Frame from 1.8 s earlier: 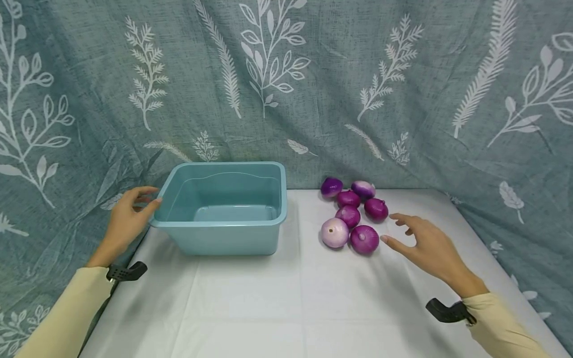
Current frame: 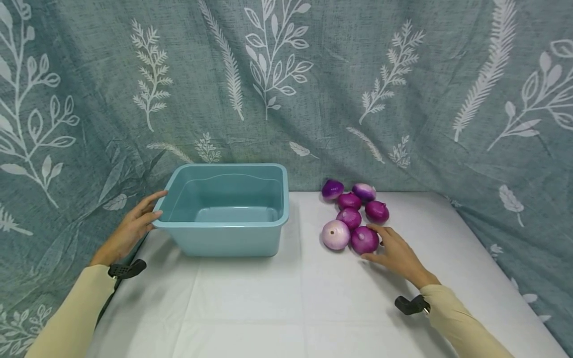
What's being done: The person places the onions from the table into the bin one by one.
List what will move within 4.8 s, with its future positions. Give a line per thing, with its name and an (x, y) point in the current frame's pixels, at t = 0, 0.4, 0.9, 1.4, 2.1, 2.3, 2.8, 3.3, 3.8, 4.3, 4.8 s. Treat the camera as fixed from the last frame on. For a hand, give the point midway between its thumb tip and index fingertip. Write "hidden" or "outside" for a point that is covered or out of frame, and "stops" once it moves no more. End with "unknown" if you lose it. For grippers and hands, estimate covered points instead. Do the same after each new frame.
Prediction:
large purple onion: (364, 241) (365, 240) (375, 239) (368, 228) (342, 215) (331, 209) (309, 197) (286, 195) (265, 218) stops
right hand: (368, 238) (369, 237) (378, 236) (371, 225) (348, 214) (337, 209) (316, 198) (293, 195) (287, 200) (319, 213) (340, 226)

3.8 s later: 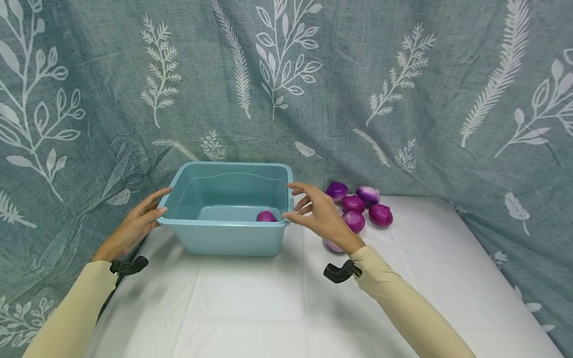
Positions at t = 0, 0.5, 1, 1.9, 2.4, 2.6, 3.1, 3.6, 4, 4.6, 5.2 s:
pale pink onion: (334, 244) (334, 244) (334, 244) (339, 239) (339, 236) (339, 232) (335, 221) (324, 208) (309, 199) (282, 195) (270, 200)
right hand: (293, 200) (324, 214) (344, 228) (342, 235) (342, 233) (342, 229) (339, 218) (329, 206) (318, 198) (294, 194) (292, 195)

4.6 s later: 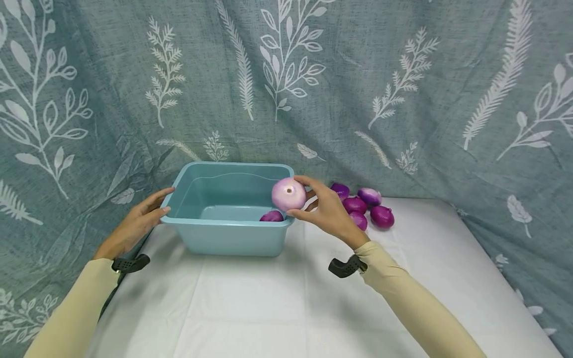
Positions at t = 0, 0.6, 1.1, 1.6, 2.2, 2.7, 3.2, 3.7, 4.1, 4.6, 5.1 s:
pale pink onion: (288, 195) (277, 200) (227, 219) (227, 219) (227, 219) (227, 219) (227, 219) hidden hidden hidden hidden
magenta onion: (357, 222) (357, 222) (357, 222) (357, 222) (355, 225) (355, 224) (357, 225) (357, 221) (354, 215) (340, 209) (325, 197)
right hand: (297, 195) (295, 196) (320, 206) (354, 218) (359, 221) (358, 221) (358, 221) (359, 218) (356, 213) (343, 207) (329, 197)

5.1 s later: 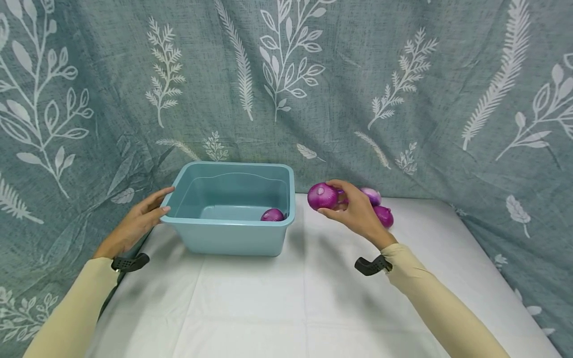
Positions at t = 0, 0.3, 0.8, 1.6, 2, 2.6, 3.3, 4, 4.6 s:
magenta onion: (322, 197) (309, 194) (288, 196) (222, 212) stops
right hand: (328, 197) (316, 195) (295, 197) (314, 200) (344, 204) (370, 206) (383, 208) (384, 212) (384, 213)

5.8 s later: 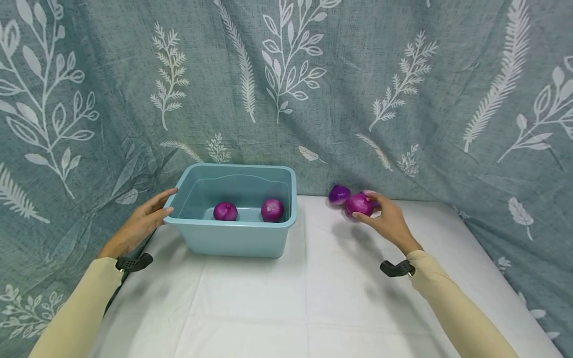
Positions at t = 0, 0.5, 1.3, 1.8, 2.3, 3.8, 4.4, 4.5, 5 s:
dark magenta onion: (359, 207) (339, 201) (312, 198) (293, 201) hidden hidden hidden hidden hidden
right hand: (362, 203) (344, 201) (318, 197) (300, 200) (297, 201) (359, 205) stops

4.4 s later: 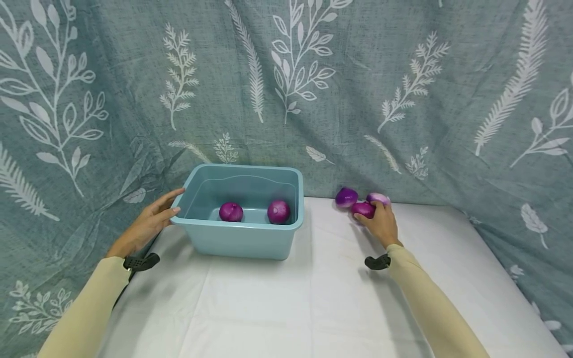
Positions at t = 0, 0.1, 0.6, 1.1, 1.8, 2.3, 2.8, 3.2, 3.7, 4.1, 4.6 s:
oval magenta onion: (364, 211) (363, 211) (363, 211) (367, 213) (364, 208) (351, 202) (332, 195) (319, 193) (298, 197) (286, 205) (257, 216)
right hand: (368, 207) (368, 207) (367, 208) (371, 210) (367, 206) (355, 200) (339, 195) (326, 193) (304, 196) (297, 201) (319, 198)

